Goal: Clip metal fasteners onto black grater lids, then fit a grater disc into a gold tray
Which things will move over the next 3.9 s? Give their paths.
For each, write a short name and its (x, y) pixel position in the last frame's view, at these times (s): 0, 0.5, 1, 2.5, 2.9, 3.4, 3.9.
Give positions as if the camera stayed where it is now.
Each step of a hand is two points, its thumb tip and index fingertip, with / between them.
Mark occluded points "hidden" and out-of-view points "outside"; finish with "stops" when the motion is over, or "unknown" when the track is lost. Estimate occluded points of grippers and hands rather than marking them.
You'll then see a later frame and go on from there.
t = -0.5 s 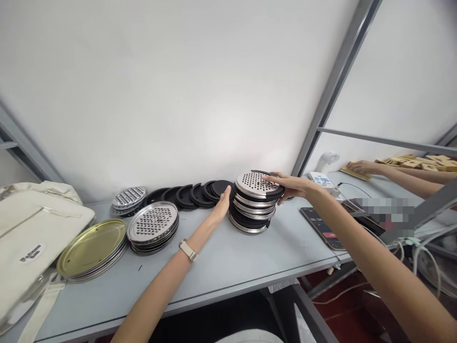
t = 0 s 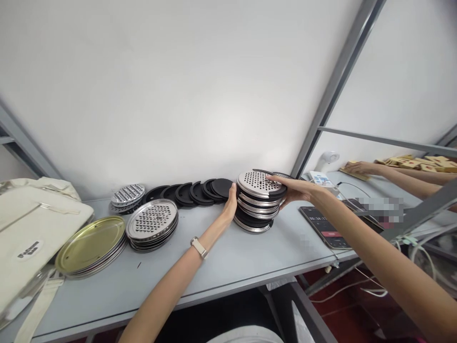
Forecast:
left hand: (233, 184)/(235, 183) (233, 183)/(238, 191) (231, 185)/(248, 206) (236, 185)/(239, 193) (251, 185)/(249, 187) (244, 177)/(246, 178) (238, 170)/(242, 172)

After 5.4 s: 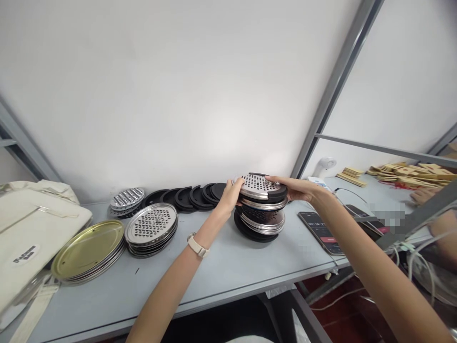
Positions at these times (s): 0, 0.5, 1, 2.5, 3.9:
stack of black-rimmed grater lids: (263, 190) (262, 189) (267, 183) hidden (283, 186)
right hand: (264, 179)/(264, 188) (265, 178)/(262, 188) (274, 176)/(276, 178) unknown

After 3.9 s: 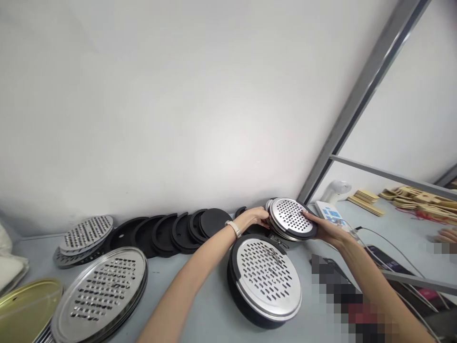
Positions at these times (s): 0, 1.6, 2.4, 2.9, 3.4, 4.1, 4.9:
stack of black-rimmed grater lids: (291, 219) (295, 215) (296, 210) stops
right hand: (301, 214)/(301, 217) (297, 204)/(297, 208) (299, 199)/(299, 205) (309, 243)/(321, 247) (308, 237)/(314, 240) (282, 252)/(289, 254) (276, 258)/(271, 254)

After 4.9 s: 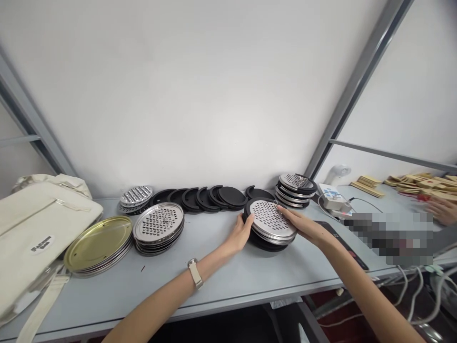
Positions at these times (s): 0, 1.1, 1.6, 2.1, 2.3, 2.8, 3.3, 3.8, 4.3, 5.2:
stack of black-rimmed grater lids: (271, 224) (270, 220) (275, 221) (288, 224) (288, 224) (285, 222) (286, 218) stops
left hand: (254, 215)/(248, 212) (261, 213)/(251, 207) (268, 215)/(261, 207) (265, 224)/(268, 226) (252, 224)/(251, 230) (216, 249)/(218, 257) (210, 259)/(214, 269) (207, 261)/(212, 272) (219, 267)/(223, 277) (254, 220)/(256, 219)
right hand: (277, 208)/(274, 209) (277, 210)/(273, 212) (280, 211)/(276, 212) (295, 208)/(289, 202) (297, 205)/(290, 204) (275, 239)/(273, 215) (279, 232)/(276, 210) (271, 233)/(264, 223) (258, 232)/(251, 232) (288, 210)/(289, 211)

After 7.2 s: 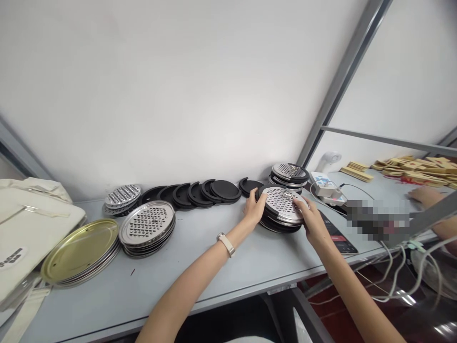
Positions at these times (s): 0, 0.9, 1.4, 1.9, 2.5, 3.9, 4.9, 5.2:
round gold tray: (81, 250) (81, 250) (81, 250) (81, 250) (81, 250) (79, 249) (115, 223) (216, 245)
left hand: (266, 194)/(261, 188) (272, 190)/(266, 184) (267, 192)/(260, 188) (259, 189)/(261, 190) (217, 210)/(222, 204) (105, 260)/(103, 257) (120, 260)/(125, 252) (217, 272)/(225, 271)
right hand: (294, 200)/(296, 191) (298, 192)/(296, 187) (295, 193)/(289, 187) (296, 187)/(294, 185) (250, 230)/(243, 215) (206, 221)/(198, 223) (210, 214)/(203, 216) (228, 195)/(222, 197)

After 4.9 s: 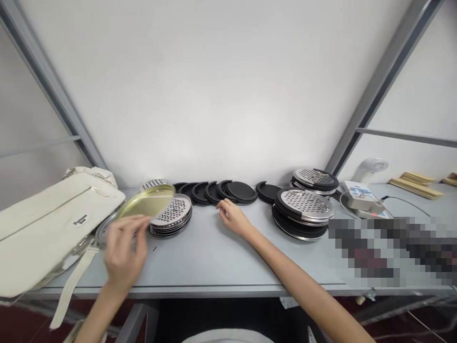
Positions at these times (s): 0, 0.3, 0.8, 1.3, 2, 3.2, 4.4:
round gold tray: (146, 203) (227, 239) (227, 245) stops
perforated steel grater disc: (154, 184) (154, 184) (154, 184) (154, 186) (155, 188) (235, 247) (225, 243)
left hand: (147, 230)/(151, 224) (224, 261)/(232, 262) (222, 262)/(227, 261) (150, 189)/(151, 188) (151, 194)/(153, 191) (220, 252)/(228, 252) (208, 223)/(214, 226)
right hand: (223, 211)/(217, 211) (241, 194)/(236, 195) (230, 205)/(225, 207) (227, 210)/(221, 211) (228, 208)/(222, 205) (255, 206)/(251, 200) (229, 255)/(221, 246)

